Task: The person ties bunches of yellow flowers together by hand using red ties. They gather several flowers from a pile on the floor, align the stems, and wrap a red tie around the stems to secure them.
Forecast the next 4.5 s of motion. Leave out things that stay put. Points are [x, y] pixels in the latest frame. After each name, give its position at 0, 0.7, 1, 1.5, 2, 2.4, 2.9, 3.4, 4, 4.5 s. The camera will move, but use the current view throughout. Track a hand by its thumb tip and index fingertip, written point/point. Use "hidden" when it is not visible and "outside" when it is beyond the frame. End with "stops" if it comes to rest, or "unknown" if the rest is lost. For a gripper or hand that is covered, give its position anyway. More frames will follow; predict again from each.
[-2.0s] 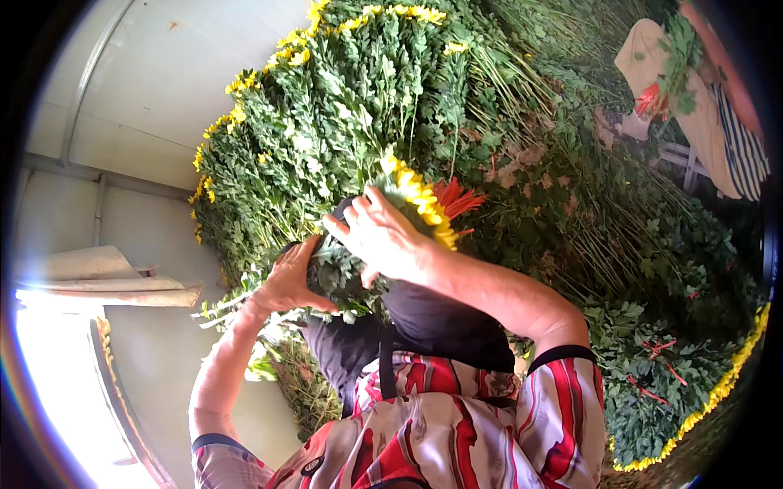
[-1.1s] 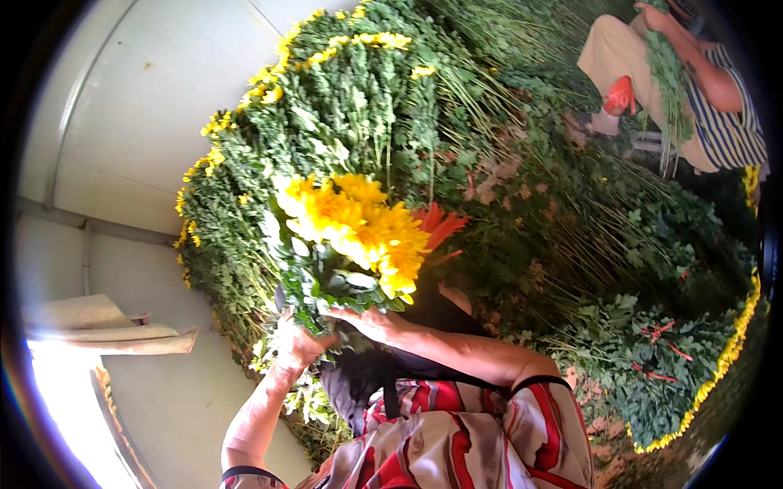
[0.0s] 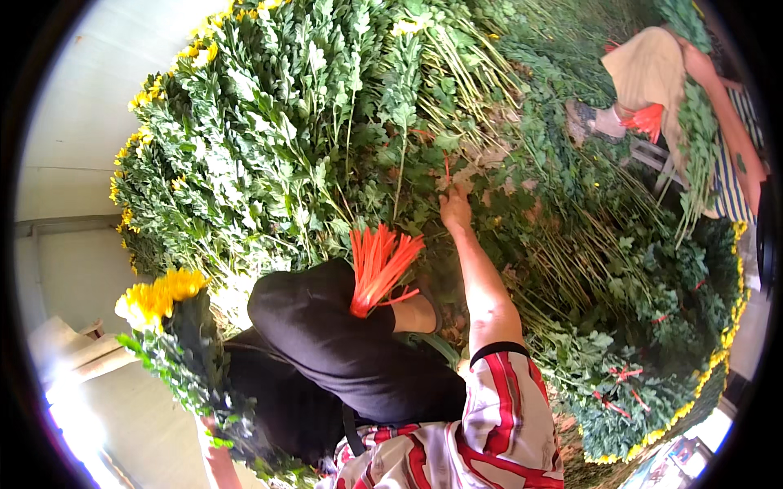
bunch of yellow chrysanthemums: [202, 379] [204, 363] [203, 370] [202, 359] [189, 325] [247, 323] [256, 361] [266, 355] [255, 375] [243, 399]
red plastic tie: [423, 133] [423, 133] [423, 133] [438, 144] [264, 324] [299, 400] [209, 327] [236, 329] [267, 331] [239, 361]
left hand: [233, 394]/[220, 382] [232, 397]/[220, 384] [229, 402]/[215, 388] [229, 402]/[215, 386] [234, 385]/[218, 349] [247, 352]/[235, 341] [285, 359]/[273, 341] [288, 343]/[287, 332] [278, 366]/[264, 349] [223, 385]/[225, 369]
right hand: [442, 195]/[450, 189] [452, 187]/[457, 185] [428, 142]/[430, 132] [449, 153]/[453, 159] [249, 341]/[255, 337] [306, 425]/[321, 424] [210, 342]/[230, 358] [228, 349]/[242, 319] [218, 334]/[221, 330] [225, 370]/[239, 376]

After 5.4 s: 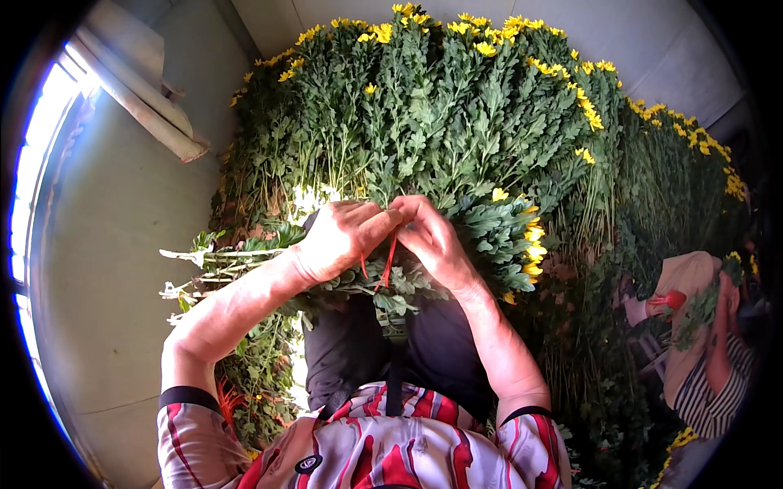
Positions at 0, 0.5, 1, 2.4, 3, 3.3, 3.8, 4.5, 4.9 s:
bunch of yellow chrysanthemums: [379, 259] [381, 259] [391, 265] [388, 277] [389, 279] [389, 279] [363, 271] [440, 192] [451, 215]
red plastic tie: [391, 244] [379, 245] [381, 262] [397, 258] [399, 238] [400, 259] [400, 265] hidden hidden
left hand: [384, 230]/[401, 215] [355, 225]/[354, 223] [356, 189]/[345, 224] [391, 269]/[398, 253] [392, 266]/[396, 258] [388, 273]/[392, 265] [359, 286]/[364, 270] [312, 322]/[297, 283] [247, 184]/[252, 153]
right hand: [398, 233]/[394, 224] [415, 278]/[412, 271] [408, 304]/[417, 308] [410, 260]/[416, 264] [408, 268]/[412, 264] [407, 275]/[411, 271] [455, 278]/[459, 260] [492, 260]/[492, 228] [512, 282]/[528, 247]

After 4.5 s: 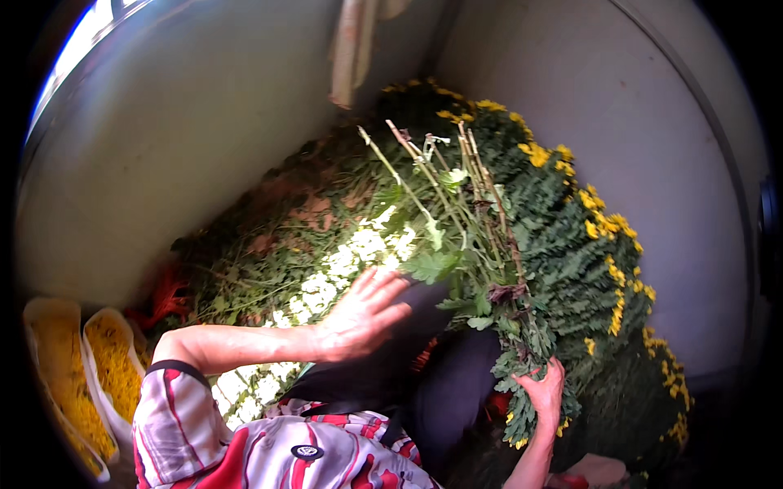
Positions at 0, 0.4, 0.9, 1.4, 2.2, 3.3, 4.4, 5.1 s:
bunch of yellow chrysanthemums: [514, 312] [511, 332] [540, 470] outside hidden hidden hidden hidden
red plastic tie: hidden hidden [571, 461] outside hidden hidden hidden hidden
bunch of yellow chrysanthemums: hidden hidden hidden hidden hidden [530, 217] [473, 151] [507, 174]
left hand: [384, 337]/[410, 304] [407, 188]/[434, 173] [427, 223]/[455, 215] [424, 226]/[443, 220] [429, 275]/[439, 266] [520, 260]/[516, 233] [472, 173]/[473, 168] [506, 188]/[503, 191]
right hand: [518, 378]/[534, 359] [522, 399]/[546, 384] [532, 475]/[559, 463] outside [520, 286]/[525, 286] [499, 294]/[507, 300] [481, 229]/[476, 244] [490, 278]/[496, 285]

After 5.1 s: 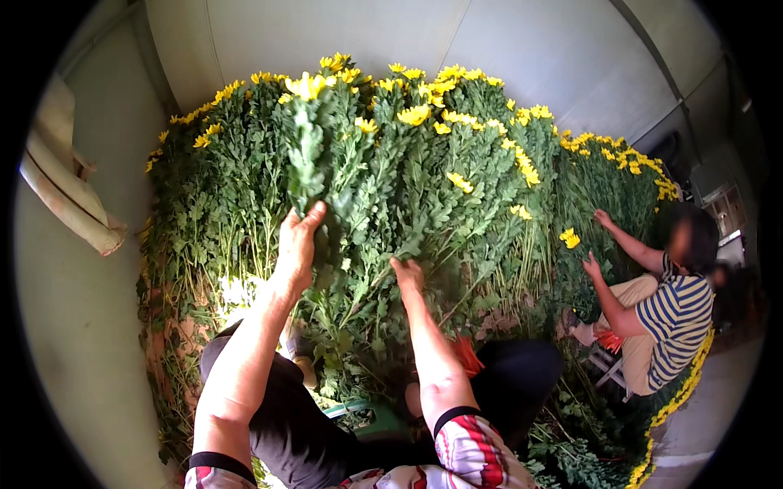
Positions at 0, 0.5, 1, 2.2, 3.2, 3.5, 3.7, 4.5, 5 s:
bunch of yellow chrysanthemums: [306, 183] [306, 194] [223, 207] [230, 207] [216, 219] [216, 213] [231, 205] [331, 213] [297, 213]
left hand: [319, 204]/[320, 207] [323, 214]/[326, 214] [234, 218]/[233, 217] [246, 217]/[238, 222] [228, 228]/[228, 230] [228, 216]/[231, 218] [243, 213]/[245, 210] [332, 249]/[331, 237] [298, 235]/[299, 225]
right hand: [394, 259]/[406, 258] [372, 257]/[380, 243] [307, 259]/[313, 249] [338, 239]/[355, 239] [286, 239]/[310, 242] [298, 227]/[322, 228] [330, 259]/[351, 257] [346, 310]/[349, 309] [468, 284]/[475, 284]

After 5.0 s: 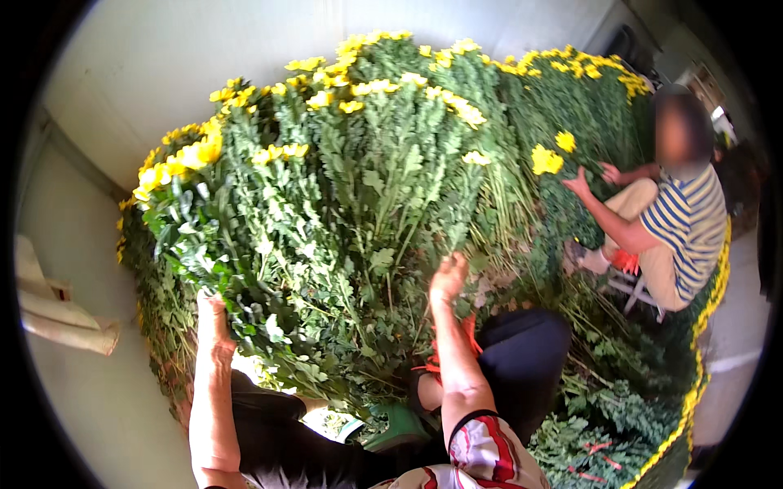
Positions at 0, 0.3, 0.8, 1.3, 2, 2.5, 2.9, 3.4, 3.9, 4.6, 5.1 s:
bunch of yellow chrysanthemums: [220, 263] [209, 273] [190, 284] [176, 293] [192, 282] [199, 280] [197, 276] [189, 287] [192, 284] [197, 285] [201, 285]
yellow chrysanthemum stem: [300, 226] [300, 226] [274, 228] [301, 216] [322, 213] [319, 199] hidden hidden hidden hidden hidden
loose clump of yellow chrysanthemums: [404, 183] [404, 183] [404, 183] [404, 183] [404, 183] [399, 181] [384, 183] [389, 195] [390, 183] [398, 197] [398, 197]
left hand: [228, 283]/[227, 272] [232, 290]/[229, 283] [211, 306]/[214, 300] [196, 314]/[194, 307] [215, 309]/[213, 300] [219, 307]/[216, 298] [217, 302]/[215, 292] [208, 308]/[209, 300] [212, 305]/[216, 298] [213, 307]/[211, 300] [214, 295]/[220, 289]
right hand: [441, 257]/[449, 254] [335, 257]/[348, 236] [290, 253]/[304, 235] [327, 288]/[327, 279] [323, 264]/[336, 247] [377, 233]/[409, 220] [366, 262]/[377, 231] [380, 249]/[410, 232] [381, 244]/[398, 228] [335, 292]/[348, 284] [312, 245]/[310, 227]

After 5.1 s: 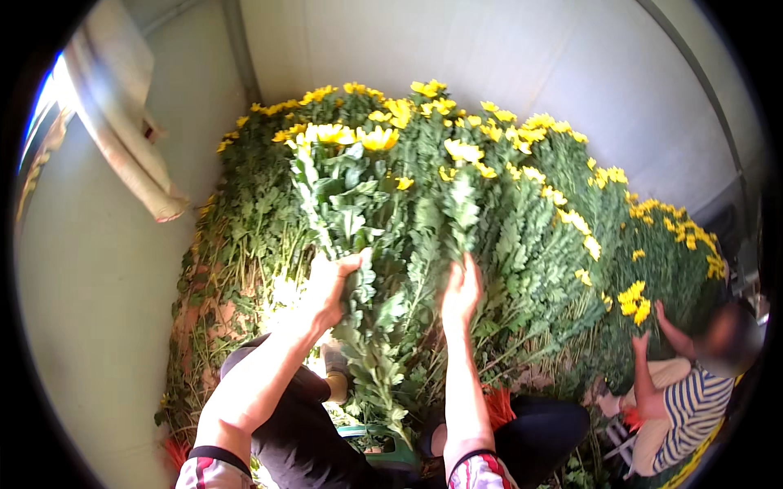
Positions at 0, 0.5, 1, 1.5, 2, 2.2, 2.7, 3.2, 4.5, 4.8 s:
bunch of yellow chrysanthemums: [352, 238] [374, 234] [435, 277] [438, 287] [403, 267] [396, 259] [400, 259] [389, 257] [380, 257] [370, 254]
left hand: [361, 256]/[366, 253] [393, 270]/[390, 252] [426, 322]/[432, 299] [441, 328]/[443, 308] [410, 310]/[407, 289] [391, 297]/[388, 278] [400, 300]/[398, 278] [394, 292]/[388, 278] [388, 298]/[373, 268] [386, 295]/[376, 269]
right hand: [457, 269]/[464, 255] [384, 325]/[394, 302] [469, 259]/[463, 259] [472, 262]/[476, 250] [486, 275]/[499, 260] [531, 336]/[543, 341] [524, 322]/[537, 323] [532, 311]/[542, 311] [460, 247]/[485, 243] [471, 243]/[481, 242]

